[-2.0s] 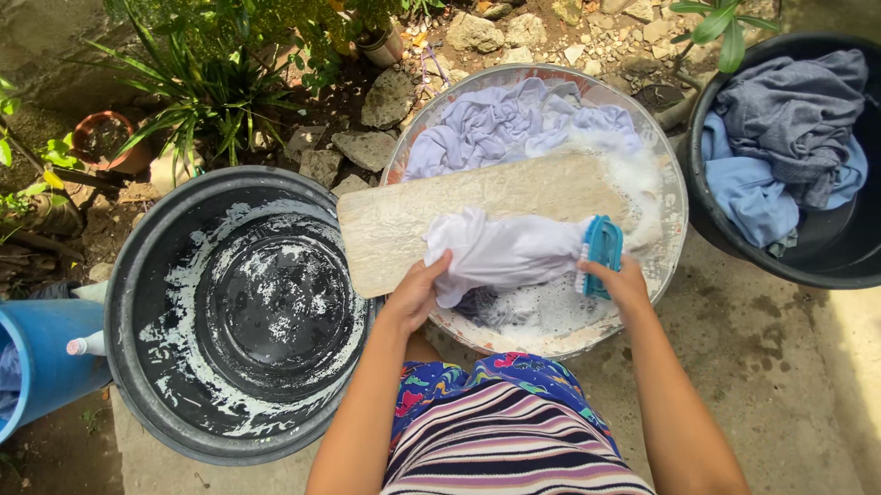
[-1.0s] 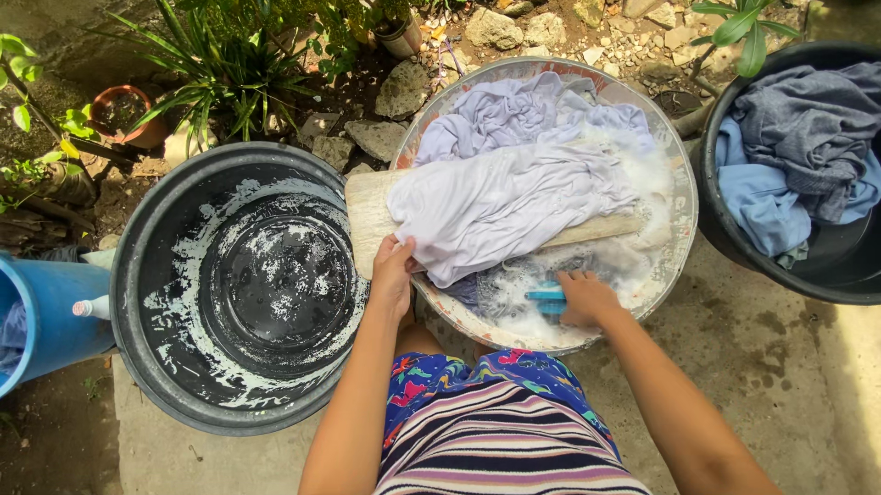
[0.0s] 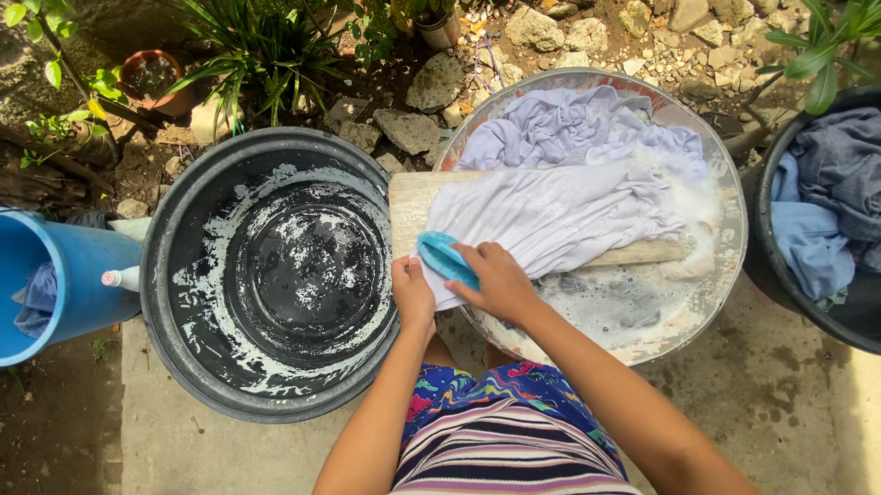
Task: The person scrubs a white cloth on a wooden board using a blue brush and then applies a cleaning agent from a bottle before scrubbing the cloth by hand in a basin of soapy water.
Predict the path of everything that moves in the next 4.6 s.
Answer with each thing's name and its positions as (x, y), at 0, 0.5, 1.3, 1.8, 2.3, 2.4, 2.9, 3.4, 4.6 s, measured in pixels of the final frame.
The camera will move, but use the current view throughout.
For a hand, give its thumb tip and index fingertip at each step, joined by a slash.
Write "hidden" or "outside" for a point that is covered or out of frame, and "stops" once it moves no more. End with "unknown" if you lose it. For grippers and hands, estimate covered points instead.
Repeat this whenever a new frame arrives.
blue scrub brush: (447, 260) (484, 241) (484, 210) (467, 207) (458, 254) (483, 197) (479, 191) (452, 243) (600, 299)
left hand: (413, 261)/(416, 258) (415, 263)/(418, 264) (421, 269)/(425, 272) (417, 274)/(422, 276) (421, 276)/(424, 281) (425, 277)/(427, 283) (425, 271)/(426, 274) (425, 264)/(427, 268) (446, 213)/(456, 226)
right hand: (458, 281)/(467, 240) (481, 266)/(494, 226) (481, 235)/(491, 193) (472, 237)/(476, 195) (469, 279)/(460, 238) (483, 221)/(491, 179) (474, 220)/(487, 180) (457, 256)/(463, 215) (585, 299)/(590, 297)

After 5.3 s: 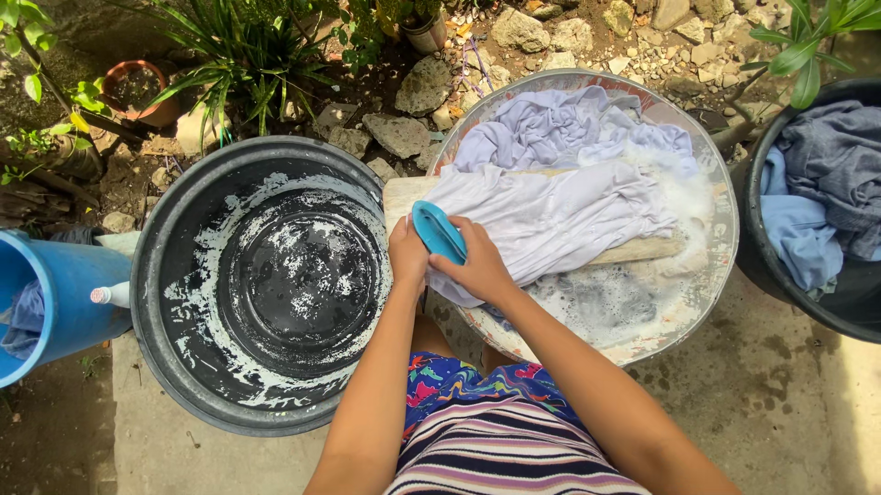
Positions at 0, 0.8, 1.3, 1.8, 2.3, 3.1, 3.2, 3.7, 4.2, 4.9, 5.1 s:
white cloth with black logo: (544, 217) (527, 226) (537, 226) (535, 229) (530, 225) (565, 241) (587, 240) (560, 233) (558, 228) (550, 225) (558, 221)
blue scrub brush: (439, 234) (598, 189) (528, 209) (554, 205) (532, 217) outside outside (618, 285) (600, 301) (604, 189) (460, 262)
left hand: (411, 215)/(426, 215) (401, 235)/(413, 249) (413, 246)/(422, 256) (413, 252)/(419, 265) (419, 253)/(422, 268) (380, 238)/(410, 222) (376, 248)/(401, 217) (489, 259)/(468, 237) (442, 240)/(448, 248) (434, 251)/(438, 260) (429, 252)/(435, 259)
right hand: (438, 255)/(460, 212) (581, 209)/(616, 183) (520, 232)/(544, 195) (545, 228)/(572, 190) (533, 246)/(542, 204) outside/(853, 176) outside (608, 306)/(623, 289) (600, 313)/(597, 314) (577, 215)/(607, 187) (467, 293)/(473, 251)

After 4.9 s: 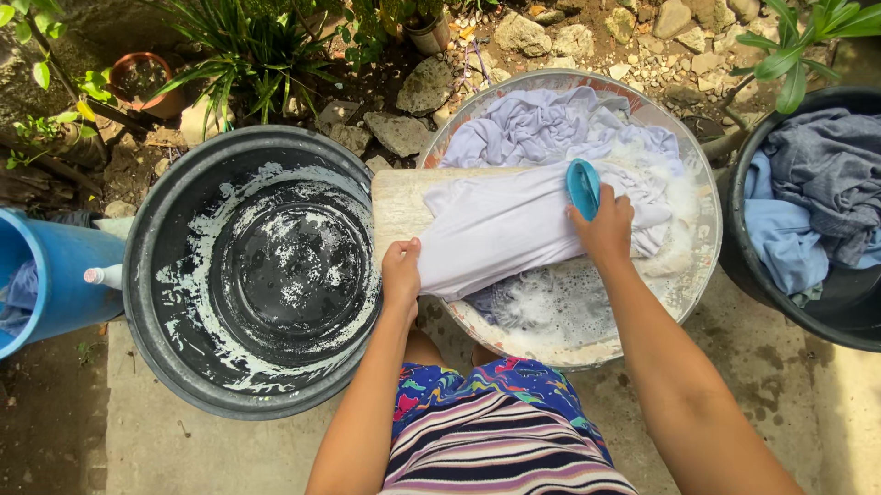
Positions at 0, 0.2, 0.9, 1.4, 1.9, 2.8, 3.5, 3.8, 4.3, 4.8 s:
white cloth with black logo: (530, 223) (538, 219) (529, 228) (528, 228) (561, 229) (511, 234) (526, 218) (525, 219) stops
blue scrub brush: (584, 190) (439, 255) (567, 199) (587, 203) (577, 259) (602, 299) (498, 235) (509, 233) (494, 250) (524, 223)
left hand: (415, 243)/(419, 253) (410, 245)/(416, 252) (406, 249)/(412, 260) (410, 249)/(420, 258) (490, 199)/(505, 189) (482, 222)/(494, 226) (464, 228)/(474, 243) (465, 230)/(471, 246) (462, 233)/(467, 247) (462, 235)/(464, 253)
right hand: (557, 214)/(587, 189) (444, 286)/(452, 244) (556, 218)/(586, 187) (575, 225)/(606, 196) (594, 278)/(553, 261) (582, 290)/(582, 294) (499, 264)/(522, 233) (498, 259)/(523, 231) (490, 274)/(510, 241) (517, 246)/(541, 218)

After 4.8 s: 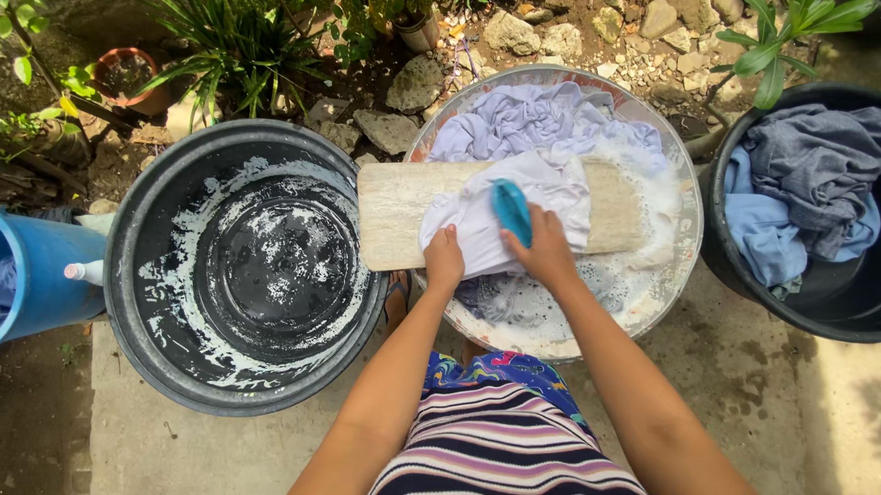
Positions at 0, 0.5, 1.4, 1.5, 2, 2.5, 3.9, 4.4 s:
white cloth with black logo: (507, 210) (511, 215) (520, 218) (521, 219) (504, 186) (424, 161) (492, 214) (491, 218)
blue scrub brush: (511, 212) (561, 191) (597, 272) (598, 274) (628, 224) (514, 223) (558, 280) (535, 211)
left hand: (451, 225)/(454, 243) (456, 229)/(458, 246) (521, 273)/(521, 271) (539, 279)/(538, 282) (430, 138)/(500, 140) (295, 138)/(375, 89) (437, 221)/(443, 220) (423, 223)/(430, 229)
right hand: (504, 235)/(527, 206) (539, 209)/(573, 191) (589, 280)/(593, 271) (589, 284)/(594, 269) (612, 231)/(596, 220) (509, 237)/(490, 228) (557, 305)/(575, 287) (503, 246)/(556, 209)

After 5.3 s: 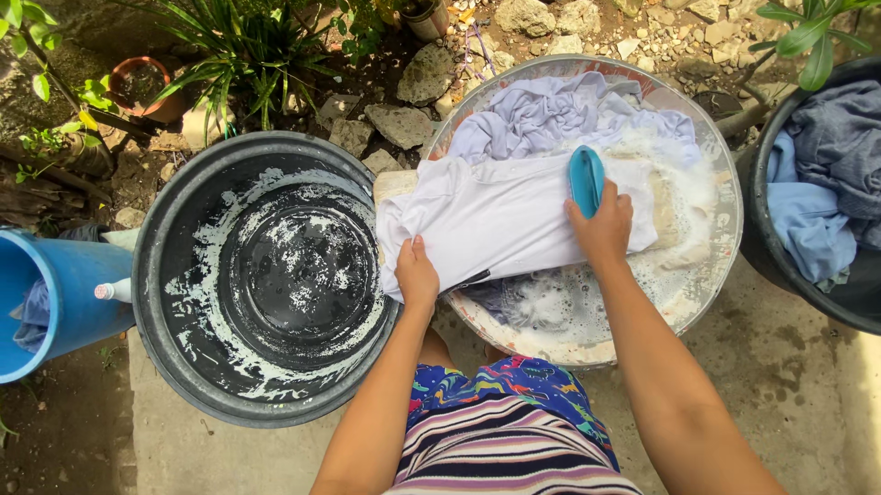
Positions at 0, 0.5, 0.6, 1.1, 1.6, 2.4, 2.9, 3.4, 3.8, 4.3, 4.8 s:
white cloth with black logo: (502, 216) (502, 217) (503, 221) (505, 213) (520, 209) (610, 218) (551, 208) (554, 212) (552, 210) (549, 217) (547, 211)
blue scrub brush: (586, 182) (587, 183) (544, 192) (553, 181) (661, 176) outside (659, 211) (583, 308) (483, 234) (504, 214) (539, 202)
left hand: (414, 236)/(420, 242) (408, 236)/(413, 246) (411, 237)/(418, 247) (409, 235)/(416, 246) (411, 223)/(422, 238) (386, 217)/(386, 161) (493, 235)/(465, 200) (473, 222)/(481, 219) (448, 222)/(455, 232) (438, 223)/(442, 232) (443, 225)/(441, 232)
right hand: (557, 201)/(594, 176) (563, 208)/(598, 181) (527, 212)/(557, 190) (538, 203)/(572, 175) (632, 200)/(671, 196) outside (652, 244)/(657, 227) (594, 336)/(578, 305) (492, 264)/(509, 219) (500, 244)/(525, 205) (524, 225)/(551, 196)

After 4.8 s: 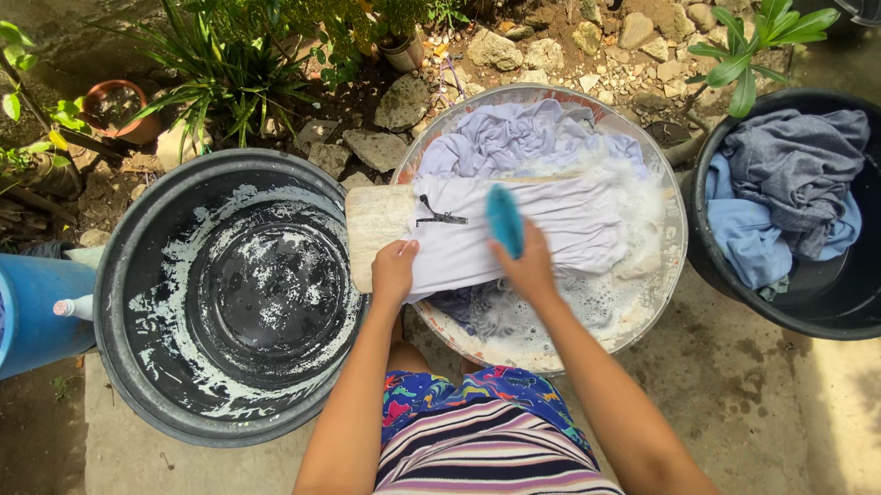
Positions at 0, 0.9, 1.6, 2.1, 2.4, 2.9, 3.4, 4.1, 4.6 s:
white cloth with black logo: (512, 230) (490, 237) (512, 219) (505, 220) (511, 219) (504, 221) (507, 225) (545, 220) (555, 230)
blue scrub brush: (505, 221) (622, 219) (540, 286) (520, 273) (416, 252) (421, 251) (471, 239) (560, 317) (560, 317)
left hand: (414, 242)/(413, 250) (378, 268)/(373, 258) (415, 250)/(403, 232) (390, 234)/(396, 238) (379, 234)/(397, 247) (380, 243)/(395, 259) (386, 256)/(400, 259) (469, 213)/(483, 165) (501, 207)/(501, 207)
right hand: (491, 243)/(516, 216) (601, 233)/(604, 230) (552, 315)/(554, 277) (524, 300)/(528, 252) (422, 283)/(430, 240) (427, 270)/(439, 230) (469, 262)/(489, 225) (562, 294)/(582, 260) (658, 200)/(650, 187)

